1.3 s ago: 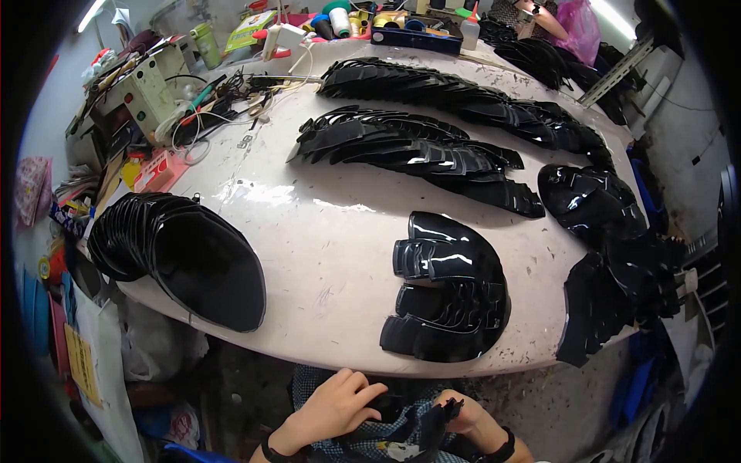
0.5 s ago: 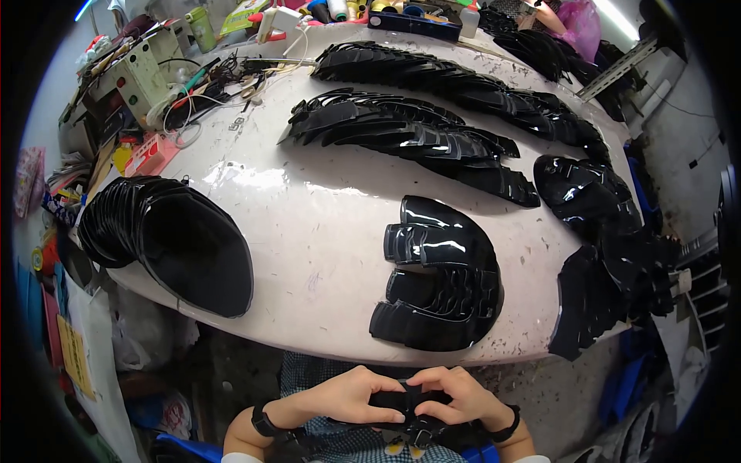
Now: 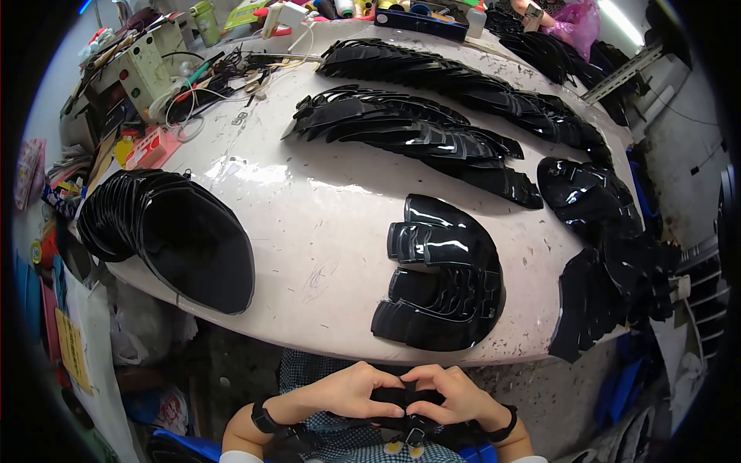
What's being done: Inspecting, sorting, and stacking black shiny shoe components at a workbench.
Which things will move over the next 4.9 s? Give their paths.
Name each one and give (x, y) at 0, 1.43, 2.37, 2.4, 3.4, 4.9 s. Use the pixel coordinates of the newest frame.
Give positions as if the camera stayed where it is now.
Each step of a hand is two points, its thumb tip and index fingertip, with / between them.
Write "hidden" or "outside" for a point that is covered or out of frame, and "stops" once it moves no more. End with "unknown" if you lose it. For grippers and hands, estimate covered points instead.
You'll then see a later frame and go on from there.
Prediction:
glossy black shoe upper with joined heel: (403, 405) (414, 396) (451, 372) (456, 369) (398, 341) (391, 371)
left hand: (400, 413)/(405, 400) (412, 413)/(410, 404) (426, 413)/(427, 391) (430, 415)/(427, 393) (374, 364)/(388, 346) (378, 401)/(366, 377)
right hand: (407, 411)/(406, 373) (419, 389)/(425, 385) (477, 421)/(476, 373) (477, 422)/(467, 367) (392, 403)/(425, 374) (423, 390)/(430, 381)

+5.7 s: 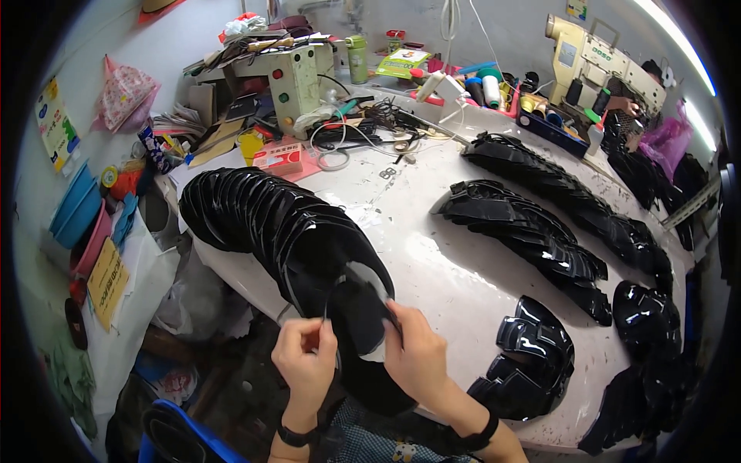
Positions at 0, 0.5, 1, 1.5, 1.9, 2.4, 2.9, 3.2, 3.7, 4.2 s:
glossy black shoe upper with joined heel: (365, 341) (343, 294) (355, 289) stops
left hand: (326, 324)/(319, 326) (298, 277)/(290, 274) (319, 302)/(309, 291) (460, 412)/(467, 408) (510, 455)/(525, 444) (545, 424)/(551, 413) (583, 371)/(583, 366) (569, 372)/(575, 367) (575, 371)/(572, 368) (563, 388)/(561, 386)
right hand: (383, 328)/(391, 304) (364, 245)/(357, 228) (412, 315)/(413, 280) (593, 382)/(595, 379) (581, 377)/(585, 374) (539, 428)/(549, 425) (454, 449)/(466, 415) (444, 449)/(450, 425) (439, 452)/(444, 431) (532, 431)/(541, 418)

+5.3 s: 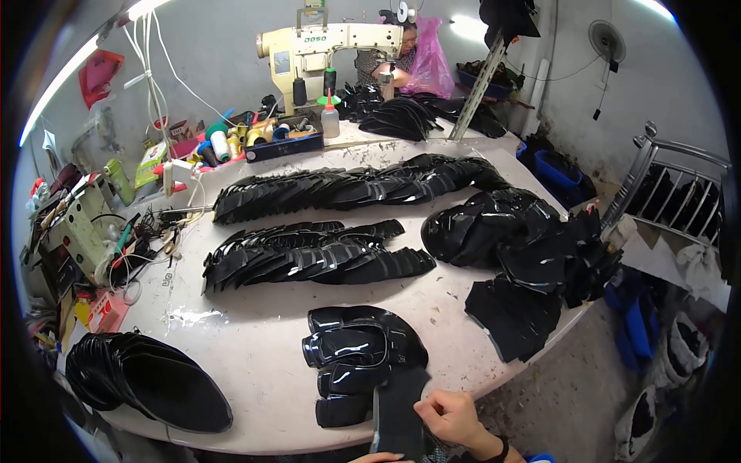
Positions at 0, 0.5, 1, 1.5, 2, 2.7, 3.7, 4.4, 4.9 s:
glossy black U-shaped shoe vamp: (382, 350) (382, 350) (382, 350) (383, 353) (370, 388) (366, 457) (341, 387) (349, 383) (347, 389)
matte black heel piece: (401, 414) (360, 454) (351, 460) outside outside outside (350, 455) (356, 449) (366, 461)
left hand: outside outside/(357, 445) outside outside (331, 455)/(341, 450) (359, 455)/(360, 435) (340, 441)/(345, 443) (346, 438)/(350, 439) (360, 458)/(361, 447)
right hand: (415, 408)/(427, 406) (364, 458)/(366, 457) outside (360, 337)/(375, 306) (378, 391)/(383, 354) (361, 438)/(362, 431) (366, 454)/(378, 439) (370, 436)/(378, 429) (375, 450)/(389, 435)

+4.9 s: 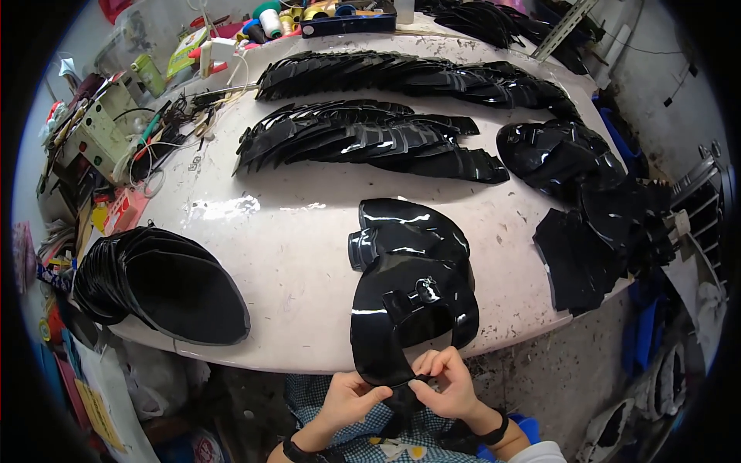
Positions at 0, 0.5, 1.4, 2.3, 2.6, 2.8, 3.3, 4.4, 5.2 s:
glossy black U-shaped shoe vamp: (399, 307) (386, 307) (354, 379) (401, 420) (389, 424) (388, 423) (388, 423) (413, 421) (401, 431)
matte black heel piece: (401, 400) (404, 387) (370, 447) hidden hidden hidden hidden (352, 382) (388, 419)
left hand: (390, 393)/(393, 378) (401, 389)/(396, 369) outside/(330, 462) (401, 379)/(400, 372) (396, 379)/(396, 374) (392, 379)/(392, 375) (391, 380)/(390, 378) (367, 396)/(348, 375) (393, 441)/(407, 410)
right hand: (411, 387)/(433, 371) (404, 390)/(422, 361) (405, 437)/(394, 429) (408, 389)/(414, 381) (400, 387)/(407, 382) (391, 387)/(402, 382) (394, 387)/(406, 386) (470, 349)/(429, 367) (413, 424)/(413, 401)

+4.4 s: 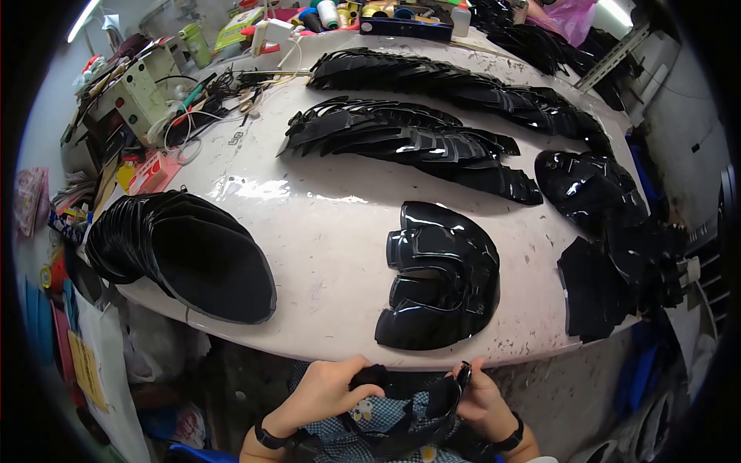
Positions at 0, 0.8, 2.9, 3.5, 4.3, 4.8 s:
glossy black U-shaped shoe vamp: (426, 422) (415, 430) (439, 400) (442, 365) (410, 347) (408, 346)
matte black heel piece: (370, 377) (401, 418) (411, 409) (411, 422) (400, 411) (405, 416)
left hand: (383, 394)/(367, 370) (404, 440)/(420, 412) (429, 431)/(438, 409) (423, 400)/(421, 382) (376, 374)/(391, 368) (388, 376)/(398, 366)
right hand: (488, 360)/(447, 372) (424, 426)/(428, 403) (453, 387)/(472, 377) (423, 408)/(423, 387) (403, 400)/(425, 399) (409, 399)/(428, 382)

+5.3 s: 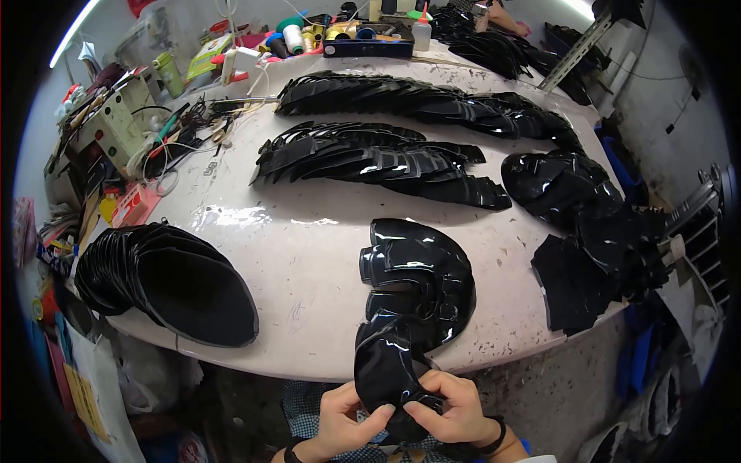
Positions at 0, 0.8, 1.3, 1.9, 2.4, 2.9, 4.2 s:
glossy black U-shaped shoe vamp: (389, 365) (334, 332) (334, 424) (337, 331) (340, 313) (307, 302) (222, 337)
matte black heel piece: (403, 426) (358, 403) (356, 403) (355, 403) (357, 377) (360, 361) (187, 299)
left hand: (392, 409)/(390, 391) (295, 367)/(282, 352) (288, 405)/(289, 402) (344, 395)/(347, 375) (359, 379)/(353, 369) (317, 383)/(312, 370) (207, 339)/(205, 341)
right hand: (403, 407)/(416, 394) (400, 331)/(385, 332) (436, 360)/(367, 394) (378, 400)/(375, 386) (363, 380)/(376, 374) (391, 350)/(394, 327) (204, 292)/(194, 275)

